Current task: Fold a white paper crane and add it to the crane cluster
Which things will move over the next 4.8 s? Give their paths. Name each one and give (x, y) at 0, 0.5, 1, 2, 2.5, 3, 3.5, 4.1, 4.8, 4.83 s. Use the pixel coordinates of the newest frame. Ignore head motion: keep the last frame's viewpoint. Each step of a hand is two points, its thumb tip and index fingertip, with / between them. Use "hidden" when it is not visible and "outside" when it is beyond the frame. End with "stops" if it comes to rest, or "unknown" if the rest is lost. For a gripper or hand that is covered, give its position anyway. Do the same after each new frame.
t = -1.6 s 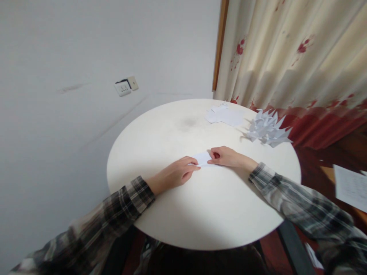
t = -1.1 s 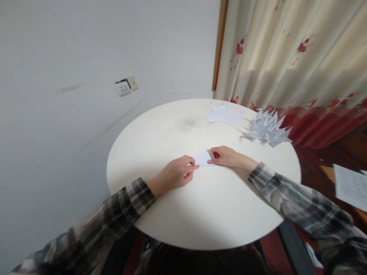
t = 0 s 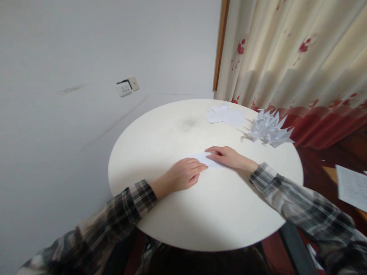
white folded origami paper: (205, 160) (203, 166) stops
left hand: (199, 175)/(209, 170) (198, 169)/(201, 162) (201, 169)/(204, 164) (202, 170)/(204, 171) (201, 167)/(204, 162) (201, 168)/(206, 165) (201, 168)/(204, 166) (201, 168)/(203, 168) (199, 175)/(206, 167) (199, 175)/(206, 167)
right hand: (209, 157)/(206, 153) (211, 161)/(210, 158) (210, 182)/(204, 173) (208, 171)/(207, 173) (208, 166)/(211, 169) (208, 167)/(206, 166) (209, 167)/(210, 169) stops

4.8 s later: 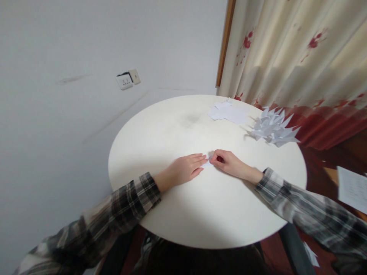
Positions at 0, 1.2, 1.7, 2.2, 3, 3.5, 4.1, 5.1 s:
left hand: (202, 169)/(209, 162) (201, 167)/(207, 166) (202, 167)/(207, 166) (202, 167)/(206, 166) (201, 167)/(207, 165) (203, 174)/(210, 166) (199, 170)/(208, 167) (201, 162)/(203, 163)
right hand: (214, 162)/(214, 164) (213, 161)/(215, 165) (208, 164)/(217, 162) (218, 165)/(225, 162) (214, 168)/(207, 166) (219, 168)/(209, 168) stops

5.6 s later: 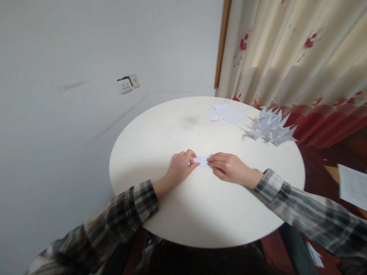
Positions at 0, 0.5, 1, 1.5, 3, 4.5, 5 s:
white folded origami paper: (202, 161) (203, 162) (202, 162) (202, 162) (205, 164) (195, 135) (208, 155)
left hand: (198, 163)/(196, 158) (197, 164)/(194, 163) (194, 165)/(188, 165) (192, 159)/(189, 160) (204, 163)/(207, 159) (196, 140)/(198, 141) (206, 156)/(210, 154)
right hand: (215, 169)/(208, 168) (216, 169)/(208, 168) (216, 170)/(208, 168) (216, 170)/(207, 169) (208, 160)/(208, 162) (219, 146)/(215, 144) (211, 155)/(212, 154)

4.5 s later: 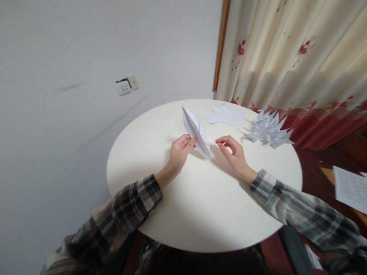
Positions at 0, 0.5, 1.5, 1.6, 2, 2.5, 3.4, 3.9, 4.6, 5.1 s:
white folded origami paper: (197, 134) (209, 154) (209, 158) (210, 159) (207, 158) (207, 161) (208, 172) stops
left hand: (197, 139)/(199, 140) (207, 154)/(211, 153) (210, 157)/(213, 155) (210, 158)/(213, 156) (209, 155)/(211, 156) (211, 158)/(215, 162) (213, 171)/(208, 178) stops
right hand: (220, 145)/(216, 143) (211, 154)/(213, 152) (209, 156)/(213, 154) (208, 159)/(213, 155) (212, 152)/(213, 156) (210, 154)/(215, 164) (221, 140)/(224, 151) (221, 140)/(210, 140) (212, 147)/(206, 151) (220, 139)/(208, 146)

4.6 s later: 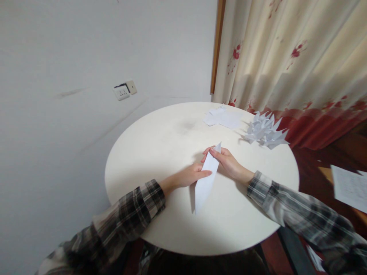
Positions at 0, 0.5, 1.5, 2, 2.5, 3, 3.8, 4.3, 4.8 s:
white folded origami paper: (206, 176) (206, 178) (213, 162) (221, 153) (223, 152) (218, 165) (208, 153) (204, 160) (207, 157)
left hand: (212, 174)/(206, 180) (213, 175)/(206, 183) (218, 173)/(221, 175) (220, 176)/(221, 182) (219, 174)/(222, 182) (207, 159)/(209, 144) (203, 150)/(205, 147) (203, 152)/(204, 155) (205, 152)/(200, 155)
right hand: (210, 150)/(204, 154) (218, 143)/(206, 149) (215, 145)/(204, 150) (226, 140)/(214, 143) (230, 136)/(219, 139) (215, 146)/(207, 148) (214, 148)/(209, 141) (208, 156)/(207, 155) (209, 154)/(210, 155)

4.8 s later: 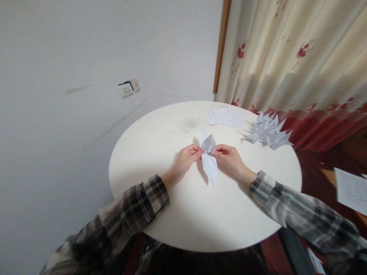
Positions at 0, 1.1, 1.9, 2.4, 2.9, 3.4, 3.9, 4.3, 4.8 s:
white folded origami paper: (209, 156) (210, 156) (210, 157) (209, 158) (209, 159) (210, 160) (208, 170) (208, 173) (209, 165)
left hand: (207, 151)/(202, 153) (209, 152)/(203, 155) (207, 150)/(202, 152) (207, 151)/(201, 149) (211, 157)/(207, 161) (210, 157)/(208, 160) (209, 156)/(206, 164) (206, 149)/(205, 158) (203, 145)/(207, 152)
right hand: (211, 153)/(212, 153) (212, 150)/(217, 154) (211, 151)/(217, 151) (212, 152)/(217, 148) (212, 153)/(218, 148) (210, 155)/(210, 163) (207, 165)/(212, 173) (206, 169)/(208, 175) (208, 161)/(208, 168)

